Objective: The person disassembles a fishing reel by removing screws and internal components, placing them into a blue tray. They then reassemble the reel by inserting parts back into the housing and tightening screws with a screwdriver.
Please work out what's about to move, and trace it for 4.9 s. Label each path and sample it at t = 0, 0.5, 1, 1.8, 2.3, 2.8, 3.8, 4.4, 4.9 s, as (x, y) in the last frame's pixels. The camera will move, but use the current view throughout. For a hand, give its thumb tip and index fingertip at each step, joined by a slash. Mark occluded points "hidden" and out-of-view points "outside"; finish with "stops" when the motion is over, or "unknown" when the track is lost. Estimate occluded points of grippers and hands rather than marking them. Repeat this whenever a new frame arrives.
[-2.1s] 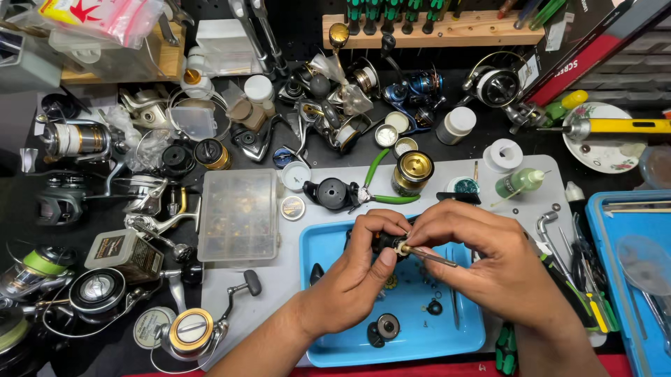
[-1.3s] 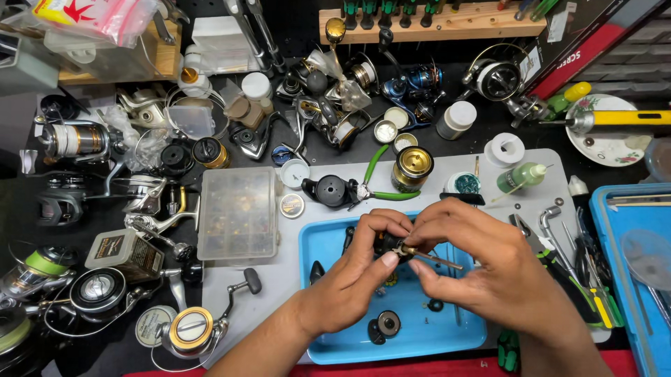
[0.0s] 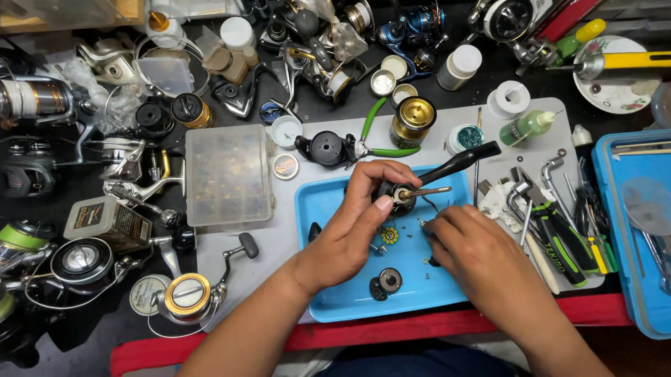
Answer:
small metal ring: hidden hidden hidden (467, 192) (424, 193) (425, 197) hidden hidden hidden
left hand: (386, 198)/(405, 184) (386, 198)/(405, 185) (386, 197)/(405, 183) (392, 195)/(407, 177) (396, 197)/(406, 182) (400, 203)/(407, 185) (407, 205)/(409, 186) (406, 201)/(412, 184) (412, 207)/(418, 188)
right hand: (430, 247)/(436, 237) (432, 244)/(441, 242) (432, 250)/(440, 246) (460, 202)/(473, 189) (431, 209)/(435, 194) (434, 213)/(436, 199) (419, 205)/(425, 197) (433, 207)/(436, 195) (429, 207)/(442, 197)

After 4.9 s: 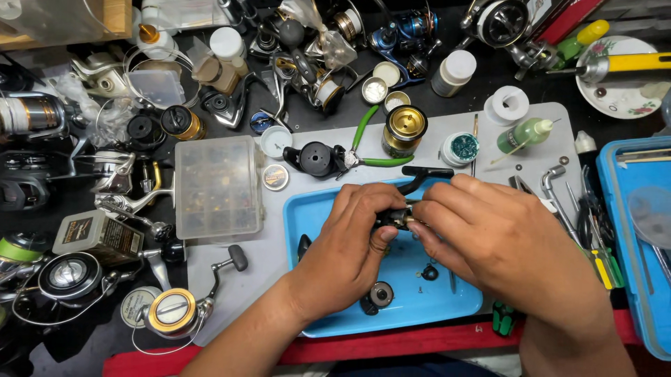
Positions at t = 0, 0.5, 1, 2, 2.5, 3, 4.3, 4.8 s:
black fishing reel body with metal shaft: (392, 217) (392, 218) (375, 209) (369, 219) (375, 210) (379, 212) (369, 213) (367, 214)
small black round clutch bearing: (429, 272) (429, 272) (428, 275) (466, 196) (468, 170) (442, 186) (393, 206) (389, 207)
left hand: (392, 228)/(401, 205) (392, 227)/(401, 206) (361, 215)/(385, 185) (377, 228)/(386, 195) (384, 218)/(390, 191) (391, 219)/(396, 192) (386, 228)/(389, 192) (385, 227)/(389, 193)
right hand: (414, 225)/(427, 214) (407, 222)/(434, 221) (442, 300)/(428, 275) (473, 212)/(476, 186) (484, 174)/(482, 176) (442, 200)/(459, 195) (404, 227)/(408, 214) (406, 230)/(404, 217)

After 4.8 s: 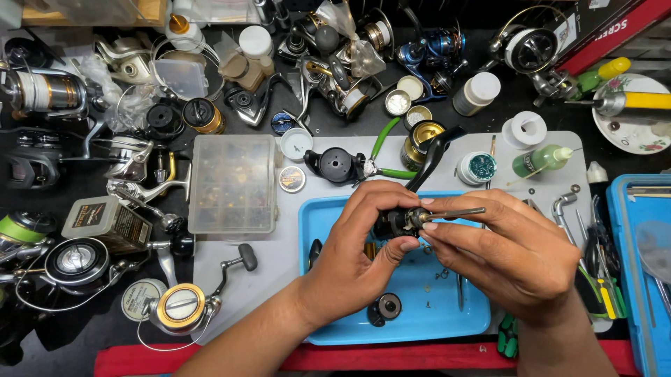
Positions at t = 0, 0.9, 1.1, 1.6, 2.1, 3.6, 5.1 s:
black fishing reel body with metal shaft: (394, 223) (398, 232) (399, 231) (399, 242) (402, 260) (392, 243) (385, 250)
left hand: (413, 238)/(417, 204) (410, 249)/(421, 216) (407, 244)/(418, 210) (409, 263)/(420, 229) (409, 284)/(424, 250) (420, 256)/(417, 224) (402, 255)/(410, 236)
right hand: (433, 242)/(430, 229) (428, 254)/(470, 221) (432, 251)/(464, 217) (431, 257)/(464, 226) (424, 285)/(465, 260) (432, 249)/(472, 219) (418, 250)/(432, 254)

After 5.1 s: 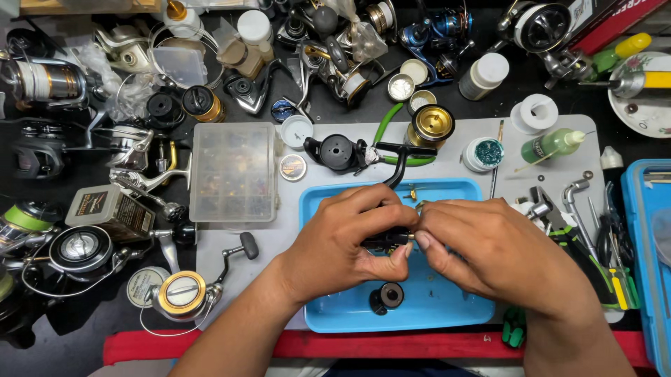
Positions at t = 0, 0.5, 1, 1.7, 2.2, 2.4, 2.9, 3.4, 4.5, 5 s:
right hand: (420, 239)/(434, 243) (418, 245)/(421, 246) (418, 243)/(420, 242) (419, 246)/(418, 245) (418, 236)/(433, 258) (423, 237)/(437, 260) (420, 237)/(446, 257) (419, 235)/(417, 234) (423, 241)/(419, 234) (420, 239)/(424, 242)

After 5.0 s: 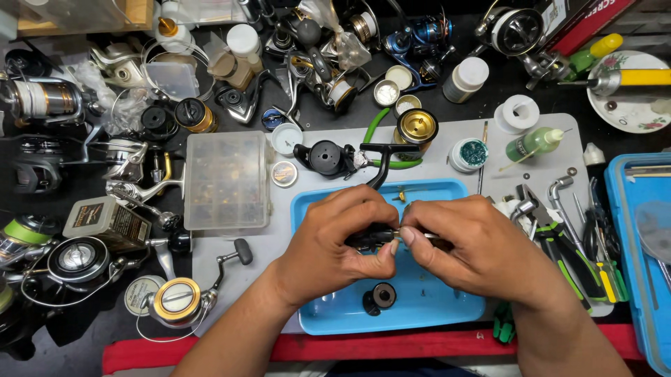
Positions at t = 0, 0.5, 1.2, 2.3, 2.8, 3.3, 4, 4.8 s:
black fishing reel body with metal shaft: (371, 236) (370, 234) (372, 230) (372, 226) (371, 221) (364, 224) (363, 219) (374, 211)
left hand: (393, 241)/(393, 226) (392, 237)/(392, 224) (394, 237)/(396, 219) (396, 232)/(392, 216) (410, 255)/(390, 203) (399, 250)/(380, 211) (393, 240)/(382, 211) (400, 228)/(401, 203)
right hand: (405, 237)/(411, 241) (405, 236)/(404, 240) (410, 239)/(412, 228) (407, 234)/(404, 221) (527, 160)/(480, 153) (418, 201)/(403, 171) (409, 209)/(411, 196) (423, 177)/(433, 173)

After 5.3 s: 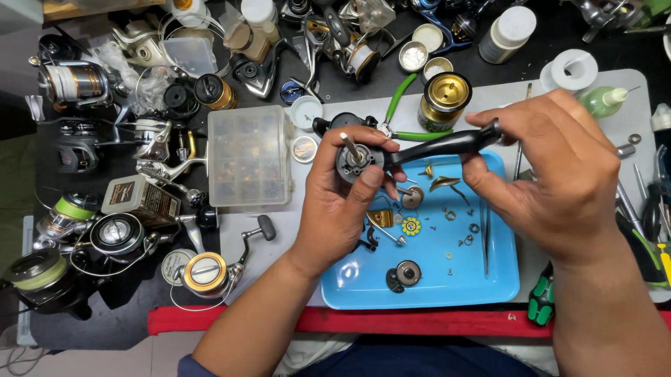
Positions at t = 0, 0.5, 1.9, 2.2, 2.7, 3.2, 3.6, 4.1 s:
black fishing reel body with metal shaft: (364, 163) (365, 164) (390, 186) (395, 188) (431, 202) (428, 222) (431, 222) (431, 216)
left hand: (377, 167)/(379, 144) (371, 173)/(382, 147) (415, 203)/(410, 180) (420, 213)/(414, 180) (400, 214)/(444, 174) (415, 228)/(444, 210) (429, 248)/(456, 210) (422, 254)/(447, 201)
right hand: (464, 143)/(485, 121) (473, 146)/(494, 149) (489, 143)/(479, 132) (491, 151)/(486, 105) (471, 142)/(440, 110) (462, 150)/(419, 124) (468, 155)/(423, 124) (431, 182)/(411, 138)

